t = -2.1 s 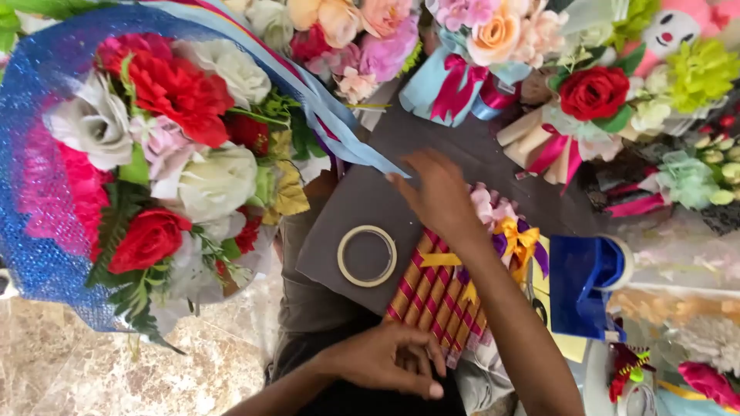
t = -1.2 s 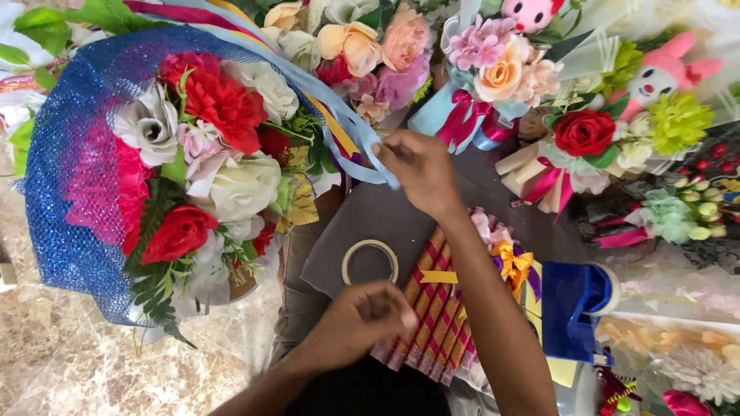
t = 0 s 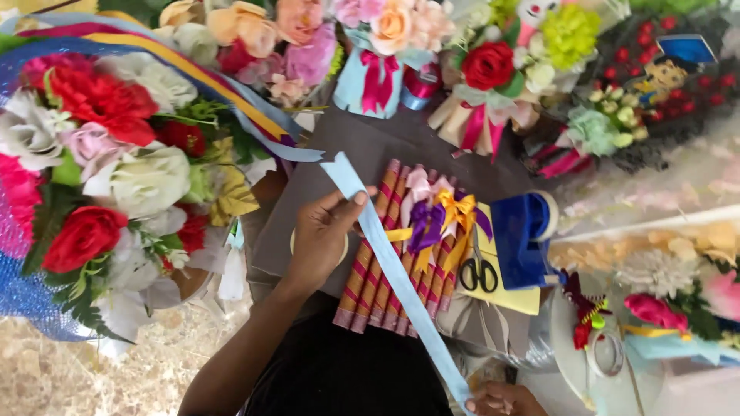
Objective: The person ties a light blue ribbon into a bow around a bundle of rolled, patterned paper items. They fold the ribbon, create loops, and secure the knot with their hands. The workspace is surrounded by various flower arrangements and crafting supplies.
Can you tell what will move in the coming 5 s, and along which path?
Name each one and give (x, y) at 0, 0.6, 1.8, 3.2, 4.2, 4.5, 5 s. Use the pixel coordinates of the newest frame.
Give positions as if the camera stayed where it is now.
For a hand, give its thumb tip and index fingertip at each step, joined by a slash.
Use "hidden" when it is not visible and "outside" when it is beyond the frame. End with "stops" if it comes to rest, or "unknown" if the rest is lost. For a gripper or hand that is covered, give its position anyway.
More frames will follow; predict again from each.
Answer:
light blue satin ribbon: (402, 287) (437, 316) (444, 324) (419, 313) (433, 315) (468, 311) (455, 360)
left hand: (365, 201)/(376, 190) (444, 276)/(438, 297) (448, 290)/(452, 311) (423, 253)/(439, 254) (429, 288)/(402, 314) (422, 310)/(402, 335) (410, 334)/(382, 357)

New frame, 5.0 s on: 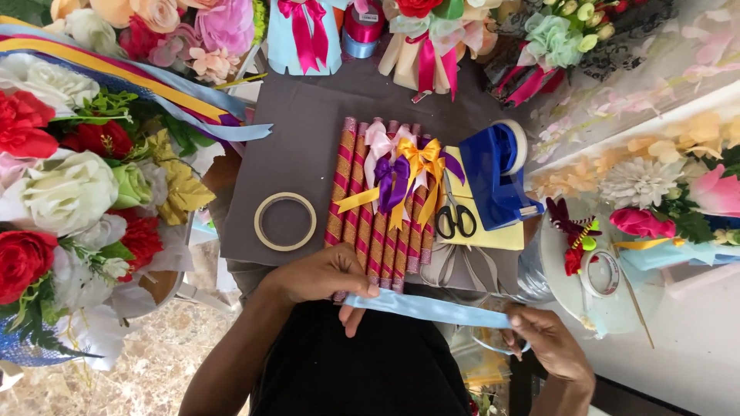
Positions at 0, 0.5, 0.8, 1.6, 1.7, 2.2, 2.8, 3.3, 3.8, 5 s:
light blue satin ribbon: (434, 311) (411, 288) (398, 275) (381, 236) (381, 240) (380, 250) (379, 250) (435, 247) (411, 234) (390, 269)
left hand: (376, 295)/(351, 322) (383, 262)/(374, 300) (380, 234)/(390, 276) (370, 199)/(382, 245) (368, 205)/(381, 240) (391, 229)/(390, 201) (393, 238)/(389, 195) (402, 259)/(403, 219) (417, 295)/(417, 255) (408, 303)/(411, 251)
right hand: (513, 323)/(502, 337) (500, 325)/(494, 315) (392, 293)/(401, 236) (368, 251)/(362, 264) (376, 261)/(368, 261) (376, 277)/(366, 278) (375, 285)/(368, 286) (452, 249)/(433, 252) (435, 164)/(424, 173) (403, 234)/(386, 198)

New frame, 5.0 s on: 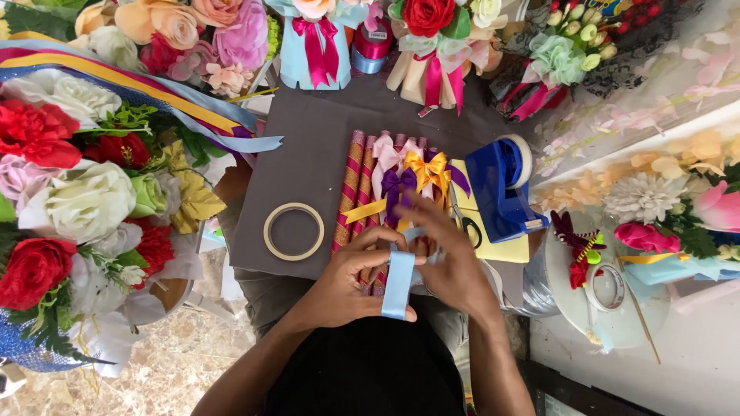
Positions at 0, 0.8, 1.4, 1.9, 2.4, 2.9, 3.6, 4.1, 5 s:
light blue satin ribbon: (399, 281) (391, 270) (385, 256) (392, 263) (417, 260) (419, 272) (419, 284) (425, 289) (422, 279)
left hand: (418, 314)/(421, 264) (408, 298)/(413, 240) (400, 252)/(395, 211) (402, 255)/(398, 213) (417, 294)/(402, 274) (432, 319)/(419, 286) (431, 337)/(441, 288) (417, 310)/(415, 283) (435, 330)/(415, 297)
right hand: (411, 246)/(396, 210) (389, 294)/(380, 276) (383, 297)/(365, 296) (405, 312)/(385, 311) (461, 203)/(436, 209) (432, 188)/(414, 196) (430, 195)/(410, 199) (517, 213)/(493, 215) (457, 184)/(435, 190)

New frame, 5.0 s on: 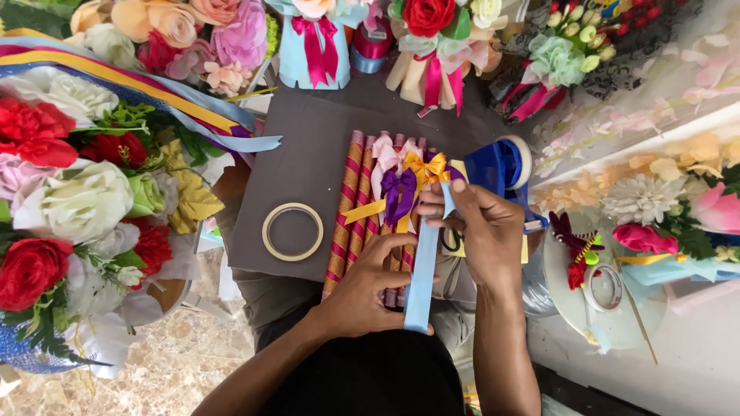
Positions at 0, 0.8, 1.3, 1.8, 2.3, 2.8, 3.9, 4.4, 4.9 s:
light blue satin ribbon: (422, 277) (407, 295) (391, 277) (393, 253) (389, 261) (393, 252) (385, 257) (385, 254) (388, 259)
left hand: (435, 327)/(415, 295) (422, 335)/(429, 280) (411, 303)/(411, 246) (401, 264)/(398, 242) (389, 271)/(398, 257) (392, 269)/(401, 261) (403, 274)/(399, 231) (403, 272)/(399, 229) (399, 274)/(404, 238)
right hand: (456, 181)/(434, 188) (432, 229)/(394, 234) (404, 282)/(396, 275) (414, 273)/(411, 267) (365, 289)/(377, 272) (357, 308)/(376, 269) (390, 288)/(390, 267) (399, 275)/(398, 269) (401, 289)/(395, 283)

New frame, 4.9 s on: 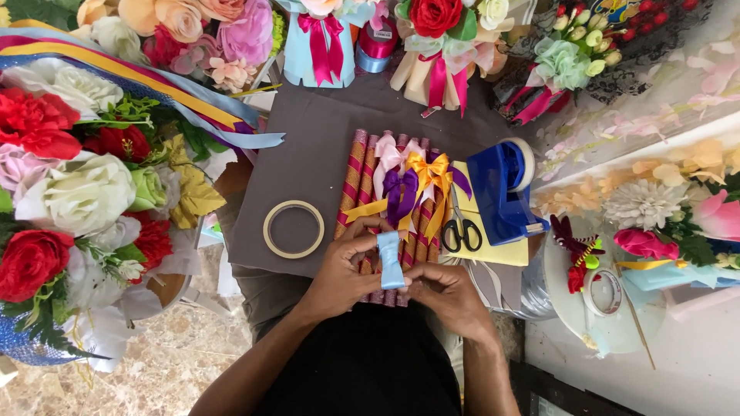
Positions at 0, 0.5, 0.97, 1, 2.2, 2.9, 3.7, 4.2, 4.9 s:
light blue satin ribbon: (391, 260) (402, 266) (408, 273) (408, 273) (397, 269) stops
left hand: (402, 275)/(407, 239) (414, 284)/(412, 243) (410, 290)/(415, 272) (410, 289)/(412, 274) (408, 290)/(410, 278) (409, 287)/(412, 271) (412, 289)/(413, 273) (417, 285)/(409, 267) (413, 290)/(408, 268)
right hand: (403, 290)/(397, 284) (423, 272)/(426, 275) (405, 271)/(407, 258) (404, 271)/(407, 258) (399, 279)/(398, 264) (399, 284)/(403, 263) (405, 269)/(409, 256) (409, 261)/(403, 259) (405, 270)/(396, 270)

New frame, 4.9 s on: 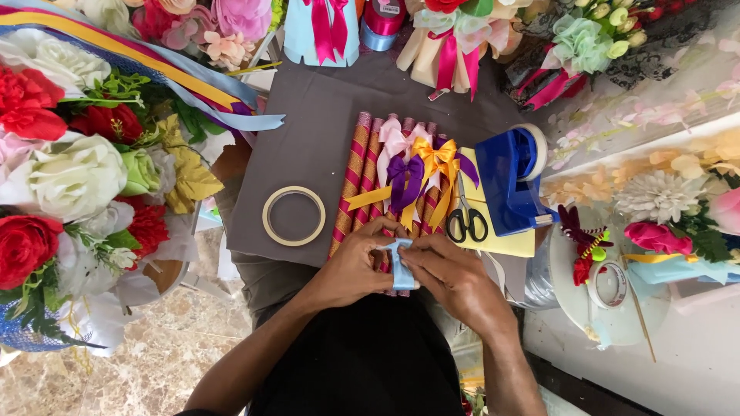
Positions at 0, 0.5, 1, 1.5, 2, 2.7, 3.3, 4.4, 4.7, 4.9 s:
light blue satin ribbon: (401, 263) (402, 268) (404, 268) (405, 265) (397, 266) (394, 260) (398, 225) (395, 195) (386, 202) (383, 204)
left hand: (415, 282)/(411, 258) (416, 289)/(411, 269) (418, 287)/(411, 272) (414, 285)/(409, 266) (408, 285)/(408, 257) (402, 275)/(411, 247) (408, 237)/(407, 216) (394, 202)/(390, 195) (395, 208)/(397, 175) (391, 204)/(392, 190)
right hand: (408, 262)/(398, 261) (407, 266)/(401, 262) (408, 265)/(398, 252) (406, 273)/(406, 255) (405, 265)/(394, 259) (419, 254)/(418, 249) (409, 236)/(414, 220) (414, 218)/(416, 234) (434, 207)/(433, 223) (426, 205)/(424, 221)

